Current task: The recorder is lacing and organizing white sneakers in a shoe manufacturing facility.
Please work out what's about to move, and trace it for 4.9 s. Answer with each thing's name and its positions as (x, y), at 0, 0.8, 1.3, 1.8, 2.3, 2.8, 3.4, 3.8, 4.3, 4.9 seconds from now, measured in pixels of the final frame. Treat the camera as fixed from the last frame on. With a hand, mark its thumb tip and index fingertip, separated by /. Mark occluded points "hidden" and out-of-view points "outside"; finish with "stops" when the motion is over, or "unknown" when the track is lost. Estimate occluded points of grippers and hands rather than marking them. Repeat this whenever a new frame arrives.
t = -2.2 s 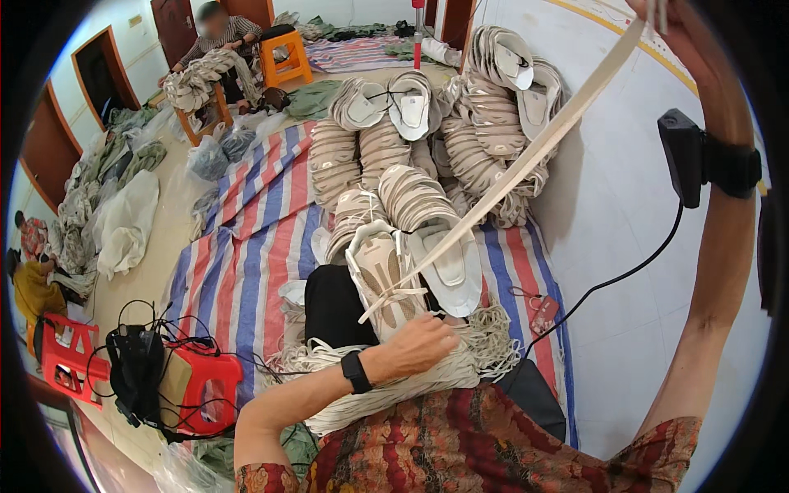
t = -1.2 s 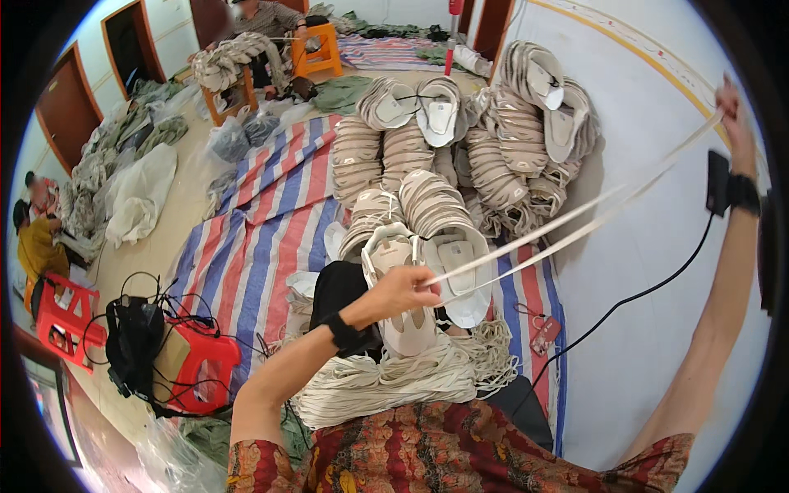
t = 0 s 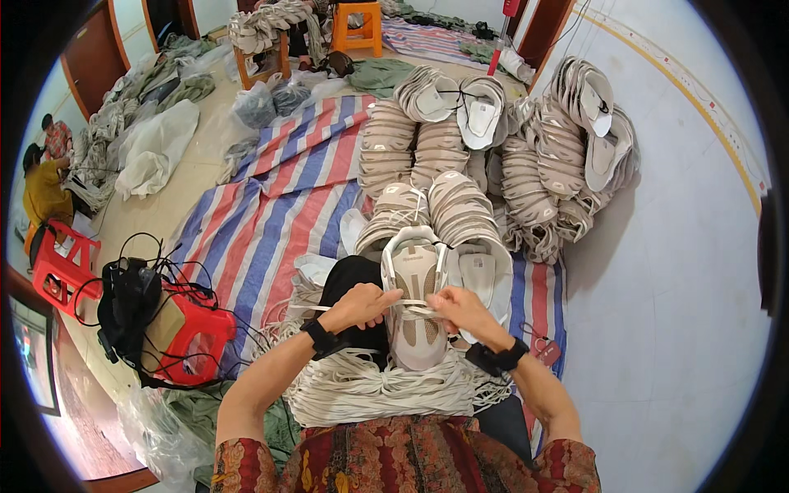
cream flat shoelace: (414, 304) (417, 309) (427, 322) (429, 324) (424, 313) (426, 312) (414, 314) (395, 320) (396, 321) (401, 314)
left hand: (393, 298)/(381, 314) (305, 327)/(305, 329) (90, 367)/(90, 368) (62, 383)/(57, 375) (251, 270)/(252, 249) (428, 294)/(428, 299) (376, 275)/(379, 271) (388, 309)/(388, 313) (390, 307)/(386, 315) (392, 305)/(389, 304)
right hand: (431, 298)/(439, 313) (527, 301)/(531, 306) (704, 321)/(704, 329) (723, 377)/(724, 374) (497, 317)/(493, 299) (441, 306)/(438, 309) (437, 288)/(441, 285) (410, 304)/(409, 300) (410, 309)/(404, 301) (423, 291)/(426, 289)

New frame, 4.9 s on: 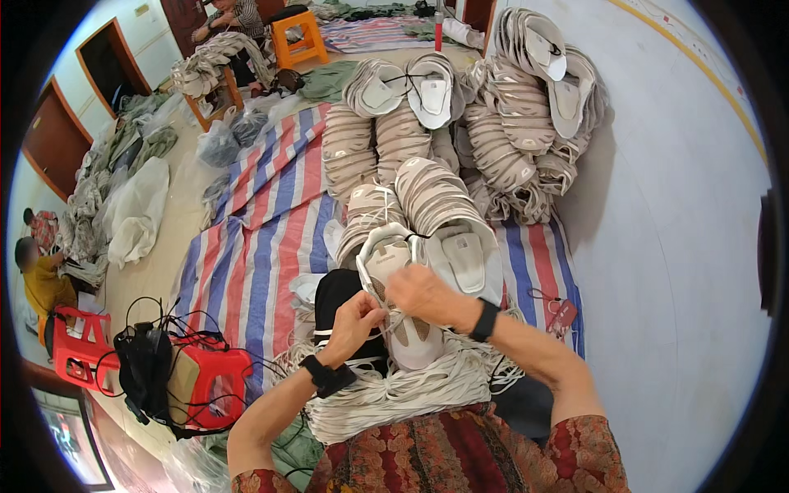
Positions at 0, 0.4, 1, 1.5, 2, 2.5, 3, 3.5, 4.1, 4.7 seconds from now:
cream flat shoelace: (391, 317) (399, 304) (398, 300) (402, 299) (406, 297) (412, 306) (401, 297) (387, 302) (385, 302) (398, 301)
left hand: (381, 310)/(377, 309) (381, 346)/(373, 339) (371, 314)/(364, 313) (391, 310)/(381, 324) (370, 302)/(367, 293) (411, 294)/(411, 290) (331, 279)/(328, 279) (308, 305)/(304, 286) (289, 307)/(281, 302) (345, 306)/(341, 319)
right hand: (407, 288)/(409, 286) (445, 265)/(442, 255) (446, 253)/(439, 239) (432, 266)/(433, 262) (444, 259)/(436, 248) (428, 301)/(420, 278) (421, 299)/(431, 283) (416, 322)/(422, 308) (446, 291)/(443, 280) (444, 285)/(443, 294)

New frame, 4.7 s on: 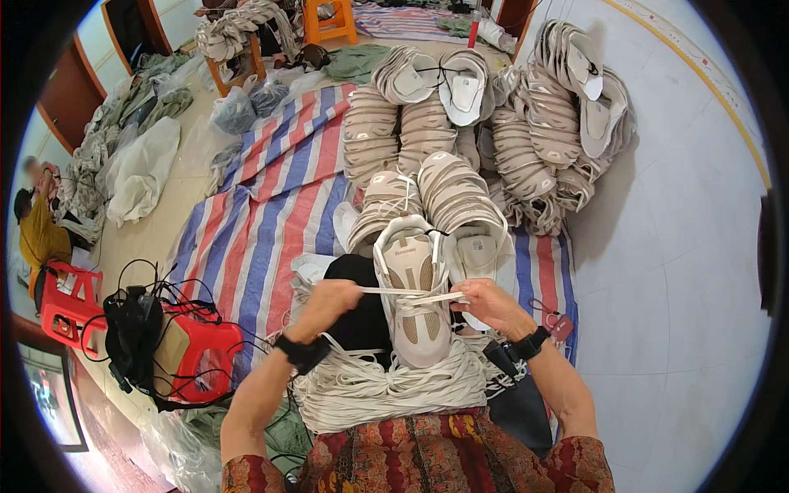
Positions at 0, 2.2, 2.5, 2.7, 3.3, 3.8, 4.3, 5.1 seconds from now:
cream flat shoelace: (411, 296) (393, 298) (402, 300) (419, 305) (419, 305) (417, 302) (394, 307) (419, 296)
left hand: (355, 295)/(348, 306) (101, 388)/(100, 381) (90, 410)/(86, 398) (113, 346)/(112, 327) (411, 266)/(414, 269) (395, 274)/(400, 274) (384, 299)/(385, 304) (395, 273)/(396, 267)

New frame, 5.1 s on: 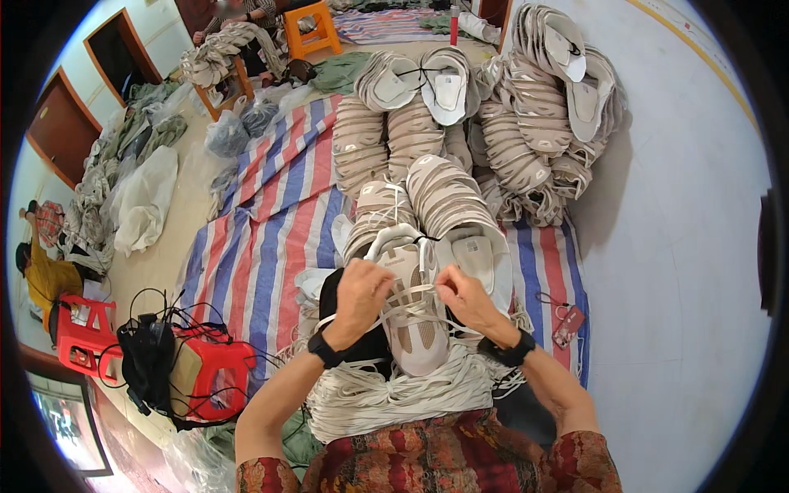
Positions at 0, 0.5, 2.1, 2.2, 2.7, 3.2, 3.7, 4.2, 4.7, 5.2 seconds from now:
cream flat shoelace: (412, 304) (418, 308) (403, 292) (403, 292) (400, 293) (401, 296) (393, 298) (400, 297) stops
left hand: (386, 283)/(386, 277) (415, 291)/(419, 285) (369, 291)/(360, 281) (371, 289)/(361, 276) (237, 299)/(237, 300) (367, 292)/(366, 282) (368, 295)/(370, 291) (368, 294)/(366, 295) (356, 290)/(355, 287) (318, 314)/(317, 325)
right hand: (443, 286)/(444, 281) (430, 290)/(430, 290) (443, 258)/(440, 249) (449, 251)/(447, 243) (441, 251)/(440, 251) (423, 290)/(422, 281) (416, 318)/(415, 315) (428, 296)/(422, 285) (417, 281)/(416, 272) (478, 261)/(480, 262)

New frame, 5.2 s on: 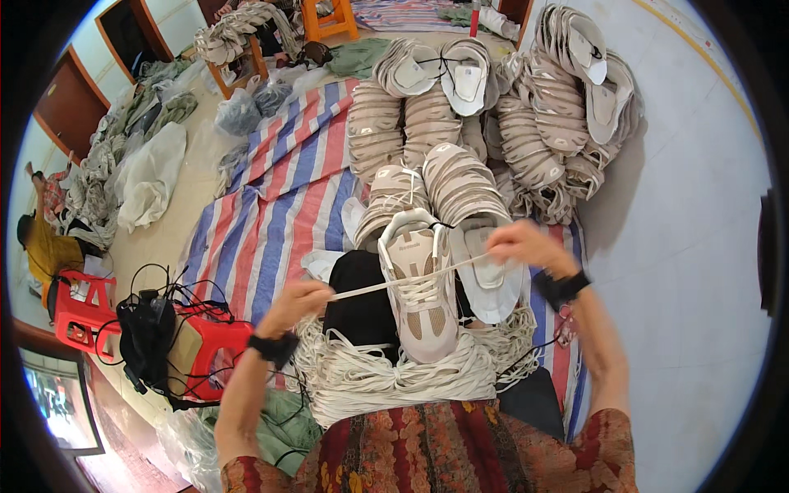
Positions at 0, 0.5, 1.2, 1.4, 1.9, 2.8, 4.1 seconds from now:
cream flat shoelace: (417, 282) (430, 290) (418, 287) (420, 288) (427, 293) (432, 288) (403, 291)
left hand: (328, 295)/(325, 307) (128, 357)/(127, 354) (338, 258)/(338, 244) (396, 258)/(401, 256) (426, 269)/(430, 270) (431, 265)/(435, 269) (392, 283)/(386, 282)
right hand: (493, 251)/(494, 253) (685, 226)/(684, 225) (463, 272)/(458, 258) (452, 277)/(450, 274) (448, 270)/(447, 269) (450, 269)/(450, 276) (404, 279)/(399, 275)

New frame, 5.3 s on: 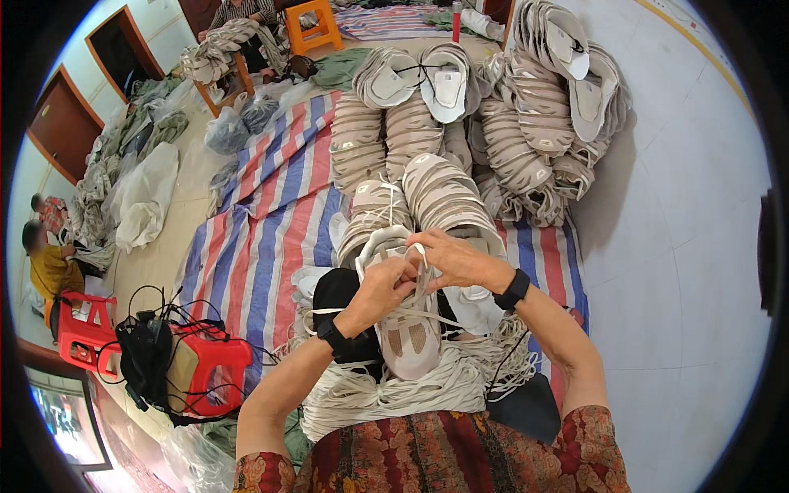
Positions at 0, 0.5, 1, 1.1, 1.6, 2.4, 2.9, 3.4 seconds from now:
cream flat shoelace: (409, 302) (397, 299) (382, 307) (392, 304) (393, 301) (368, 304) (373, 306) (392, 303)
left hand: (410, 282)/(412, 273) (377, 285)/(374, 282) (375, 257)/(376, 254) (385, 254)/(385, 248) (391, 259)/(391, 247) (317, 244)/(320, 226) (359, 279)/(360, 273) (377, 292)/(377, 287)
right hand: (428, 289)/(414, 263) (411, 300)/(402, 283) (395, 329)/(395, 322) (407, 292)/(408, 287) (406, 285)/(406, 282) (387, 291)/(389, 288) (386, 315)/(384, 311) (403, 305)/(413, 302)

